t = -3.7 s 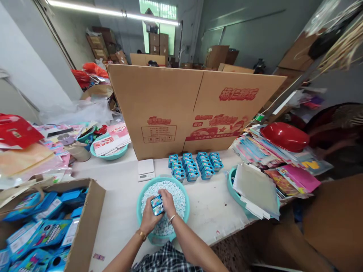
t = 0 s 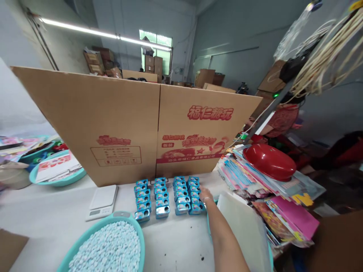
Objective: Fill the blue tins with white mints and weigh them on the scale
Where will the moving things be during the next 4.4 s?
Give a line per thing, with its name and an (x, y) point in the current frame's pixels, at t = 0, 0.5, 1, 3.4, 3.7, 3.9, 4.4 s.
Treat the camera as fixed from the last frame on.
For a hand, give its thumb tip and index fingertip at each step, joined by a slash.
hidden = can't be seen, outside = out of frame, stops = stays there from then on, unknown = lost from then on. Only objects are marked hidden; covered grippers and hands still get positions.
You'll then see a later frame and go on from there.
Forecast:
right hand: (203, 194)/(199, 186) (194, 202)/(190, 198) outside unknown

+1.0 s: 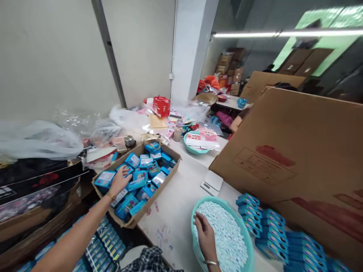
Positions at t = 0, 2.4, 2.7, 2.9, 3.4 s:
pair of blue tins: (124, 173) hidden (199, 203) (191, 202) (195, 206)

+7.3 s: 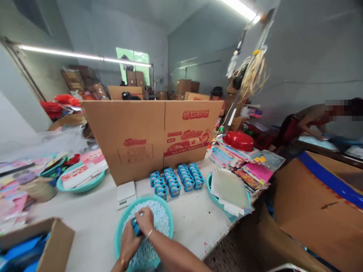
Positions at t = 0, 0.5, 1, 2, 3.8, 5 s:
pair of blue tins: (137, 226) (137, 229) (136, 229) (129, 234) hidden (139, 232)
left hand: (143, 233)/(137, 219) (141, 237)/(134, 221) (139, 237)/(133, 221) (131, 246)/(125, 226) unknown
right hand: (140, 213)/(139, 216) (140, 211)/(137, 216) (144, 209)/(138, 211) (146, 214)/(147, 217) (144, 216)/(147, 220) (144, 212)/(141, 217)

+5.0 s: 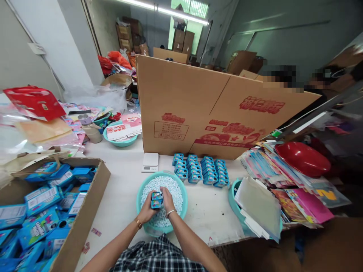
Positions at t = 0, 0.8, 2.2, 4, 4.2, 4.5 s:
pair of blue tins: (157, 199) (155, 202) (150, 198) (206, 200) (206, 201) (211, 200)
left hand: (157, 210)/(156, 192) (157, 212)/(155, 192) (154, 207)/(149, 187) unknown
right hand: (165, 186)/(160, 188) (166, 189)/(166, 185) (168, 186)/(164, 187) (217, 205)/(210, 193) (218, 205)/(209, 193) (203, 203)/(202, 191)

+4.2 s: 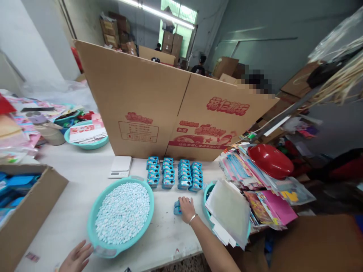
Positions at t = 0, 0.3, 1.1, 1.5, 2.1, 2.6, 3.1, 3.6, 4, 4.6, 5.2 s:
pair of blue tins: hidden hidden outside outside outside outside (23, 217) (84, 207) (113, 214) (116, 208) (112, 206)
left hand: (92, 240)/(88, 238) (26, 255)/(19, 247) outside outside outside outside (17, 235)/(6, 218) (86, 207)/(80, 200) (107, 222)/(118, 200) (116, 215)/(116, 198) unknown
right hand: (185, 213)/(178, 200) (167, 213)/(169, 199) outside outside outside outside (35, 218)/(42, 217) (116, 201)/(114, 200) (128, 193)/(129, 186) (129, 191)/(128, 194) (122, 192)/(122, 191)

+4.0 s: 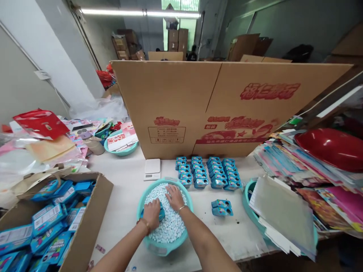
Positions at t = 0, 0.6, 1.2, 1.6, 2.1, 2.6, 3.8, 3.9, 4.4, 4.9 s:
pair of blue tins: (158, 213) (159, 208) (156, 206) (154, 205) (156, 204) (155, 207) (156, 210) (156, 210) (159, 211) (156, 210)
left hand: (155, 221)/(159, 200) (161, 214)/(157, 198) unknown
right hand: (167, 193)/(166, 187) (168, 191)/(167, 194) (164, 192)/(164, 192) (159, 190)/(160, 190) (160, 188)/(159, 188) (159, 193)/(158, 193) (163, 192)/(162, 194) (162, 192)/(162, 193) (162, 194)/(161, 197) (165, 199)/(166, 195)

